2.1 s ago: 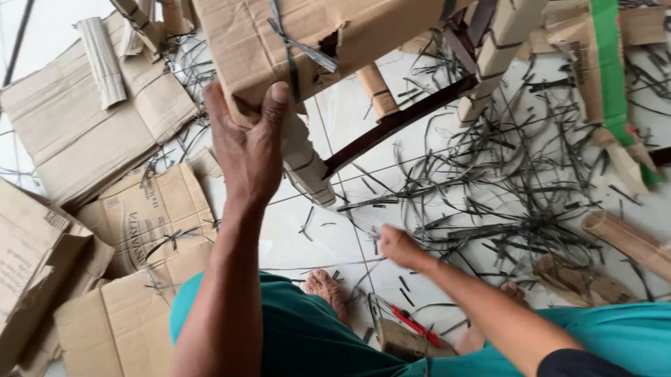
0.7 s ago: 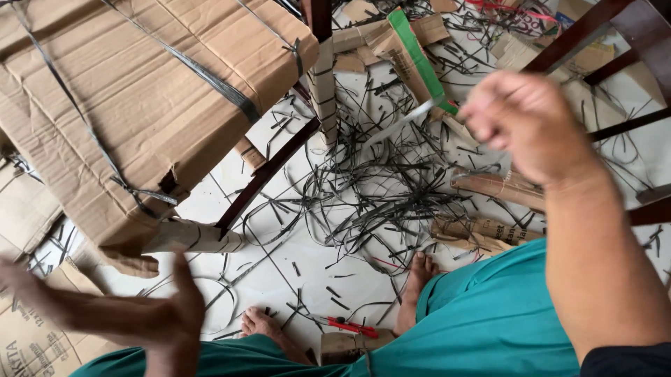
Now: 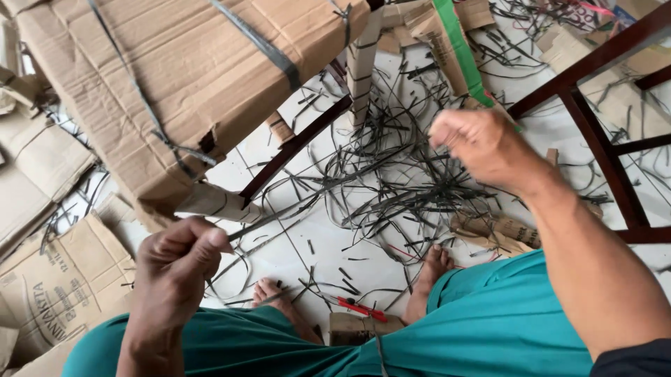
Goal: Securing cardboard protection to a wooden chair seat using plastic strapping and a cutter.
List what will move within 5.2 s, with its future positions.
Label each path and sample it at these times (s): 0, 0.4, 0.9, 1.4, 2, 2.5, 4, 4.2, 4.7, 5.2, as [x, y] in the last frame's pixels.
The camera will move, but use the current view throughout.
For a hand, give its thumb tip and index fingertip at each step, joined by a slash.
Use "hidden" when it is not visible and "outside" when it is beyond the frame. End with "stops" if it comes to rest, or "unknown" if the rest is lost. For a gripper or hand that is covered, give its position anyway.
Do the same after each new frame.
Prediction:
long gray plastic strap: [325, 188] [339, 155] [417, 120] [376, 175] [371, 174] [373, 172] [289, 170] [266, 165] [256, 164] [253, 157]
red utility cutter: [362, 309] [362, 309] [362, 309] [362, 309] [362, 309] [362, 309] [362, 309] [362, 309] [349, 305] [366, 265]
left hand: [220, 233]/[224, 254] [111, 248]/[121, 262] [137, 230]/[139, 230] [376, 180]/[378, 164] [350, 191]/[348, 199] [358, 207]/[362, 210] [271, 170]/[269, 195] [245, 176]/[252, 196] [246, 183]/[252, 193] [247, 172]/[256, 178]
right hand: [434, 130]/[436, 153] [555, 64]/[543, 74] [530, 58]/[486, 93] [405, 158]/[379, 178] [399, 168]/[376, 162] [390, 158]/[382, 155] [365, 276]/[374, 275] [363, 215]/[374, 227] [350, 319]/[361, 286] [367, 269]/[372, 272]

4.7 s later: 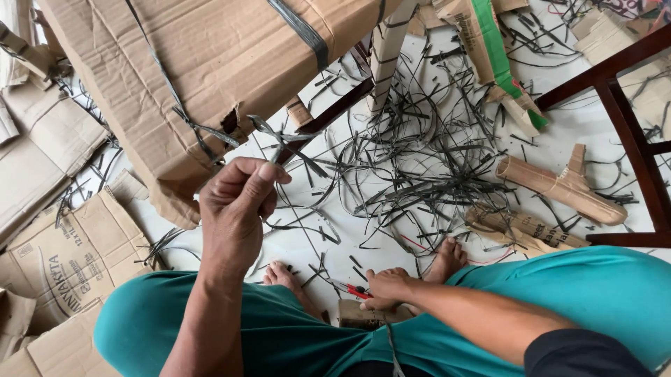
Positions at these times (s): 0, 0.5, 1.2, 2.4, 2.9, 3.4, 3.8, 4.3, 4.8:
long gray plastic strap: [281, 149] [277, 140] [354, 162] [375, 176] [404, 140] [367, 192] [371, 199] [291, 193] [240, 199]
red utility cutter: [360, 293] [377, 256] [436, 225] [434, 173] [604, 150] [419, 206] [415, 195] [402, 202] [346, 287]
left hand: [270, 168]/[276, 179] [269, 157]/[278, 162] [346, 169]/[352, 178] [359, 181]/[359, 192] [294, 167]/[308, 170] [374, 195]/[374, 201] [363, 205]/[365, 209] [284, 201]/[288, 211] [225, 217]/[233, 226]
right hand: [360, 307]/[371, 274] [381, 259]/[385, 262] [401, 196]/[368, 175] [391, 179]/[405, 195] [570, 87]/[534, 92] [371, 195]/[371, 196] [382, 179]/[382, 189] [395, 206]/[398, 209] [354, 229]/[363, 231]

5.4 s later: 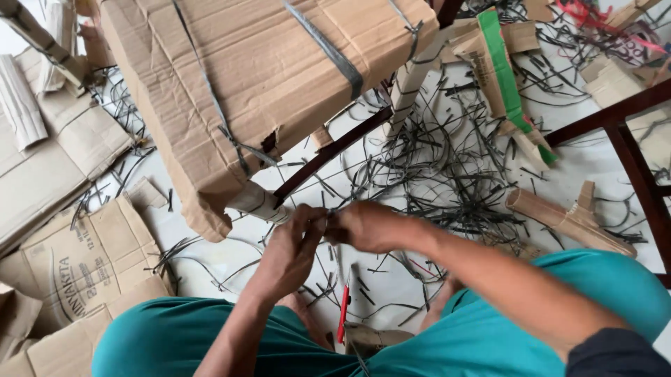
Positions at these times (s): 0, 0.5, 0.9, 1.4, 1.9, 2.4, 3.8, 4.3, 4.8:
long gray plastic strap: [326, 218] [410, 169] [477, 160] [501, 174] [388, 194] [415, 169] [433, 175] [459, 170] [414, 162]
left hand: [320, 223]/[324, 219] [270, 177]/[274, 192] [305, 170]/[305, 187] [266, 163]/[264, 177] [377, 184]/[378, 198] [366, 162]/[366, 179] [409, 189]/[407, 207] [383, 181]/[389, 188] [389, 171]/[395, 166]
right hand: [332, 239]/[339, 244] [551, 124]/[546, 127] outside outside [396, 227]/[384, 192] [483, 159]/[467, 169] [476, 132]/[450, 129] [540, 105]/[514, 135] [424, 179]/[404, 188]

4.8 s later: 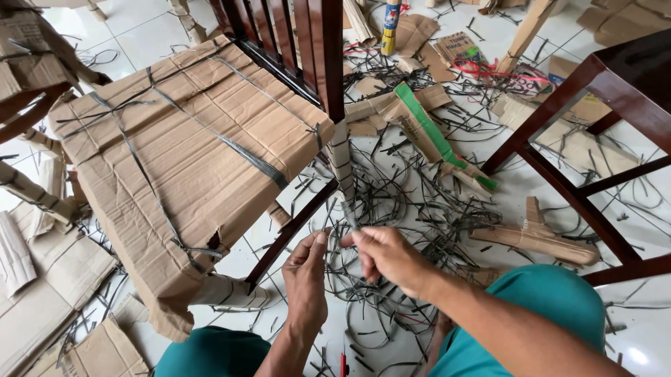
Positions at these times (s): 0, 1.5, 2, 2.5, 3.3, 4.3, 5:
long gray plastic strap: [344, 225] [337, 234] [347, 244] [342, 249] [339, 242] [347, 252] [341, 246]
left hand: [324, 238]/[330, 232] [336, 244]/[336, 255] [341, 245]/[340, 258] [336, 245]/[334, 249] [340, 244]/[344, 249] [350, 258]/[347, 258] [347, 252]/[340, 254]
right hand: [355, 237]/[343, 249] [344, 234]/[339, 229] [351, 232]/[356, 240] [347, 242]/[363, 259] [348, 254]/[338, 242] [347, 247]/[347, 252] [349, 244]/[345, 234]

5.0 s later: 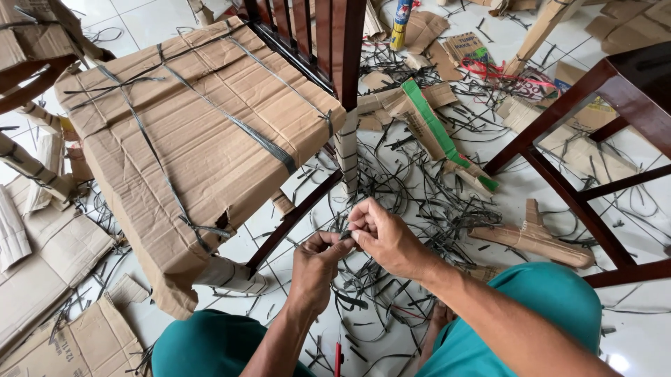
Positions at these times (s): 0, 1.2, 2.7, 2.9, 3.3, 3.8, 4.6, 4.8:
long gray plastic strap: [347, 235] [355, 235] [278, 254] [266, 233] [266, 210] [314, 215] [259, 226] [270, 220]
left hand: [352, 240]/[345, 242] [350, 245]/[350, 256] [210, 231]/[218, 239] [144, 231]/[150, 249] [28, 268]/[38, 283] outside [169, 255]/[129, 225] [270, 245]/[266, 218]
right hand: [354, 232]/[352, 223] [366, 216]/[361, 205] [317, 264]/[323, 280] [334, 238]/[328, 235] [331, 214]/[326, 218] [334, 179]/[348, 200] [289, 203]/[306, 215] [272, 218]/[288, 220]

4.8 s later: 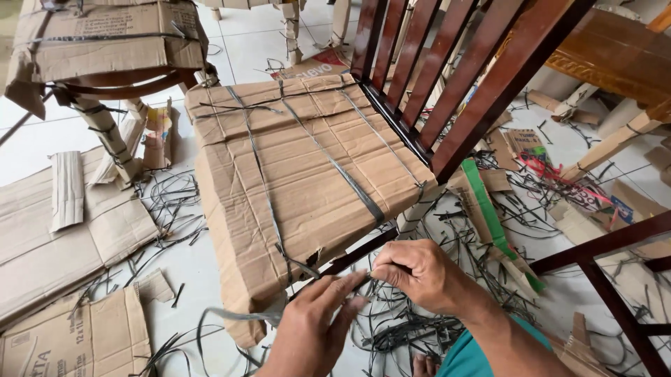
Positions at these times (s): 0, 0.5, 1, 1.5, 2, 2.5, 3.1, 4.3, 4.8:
wooden chair with cardboard-wrapped seat: [312, 173] [312, 173] [312, 173] [312, 173] [312, 173] [312, 173] [316, 167] [276, 147] [295, 151]
long gray plastic strap: [367, 274] [340, 182] [388, 171] [396, 174] [382, 170] [402, 171] [400, 174] [326, 210] [326, 210]
left hand: [365, 300]/[365, 271] [327, 196]/[329, 196] [365, 181]/[370, 179] [378, 172]/[382, 171] [355, 171]/[361, 171] [382, 183]/[388, 179] [382, 195]/[379, 178] [218, 214]/[213, 189] [284, 227]/[278, 227]
right hand: [372, 274]/[379, 278] [450, 196]/[447, 187] [466, 197]/[462, 190] [472, 194]/[468, 189] [466, 197]/[464, 191] [463, 174]/[459, 156] [453, 180]/[440, 172] [435, 286]/[437, 293] [453, 313]/[432, 318]

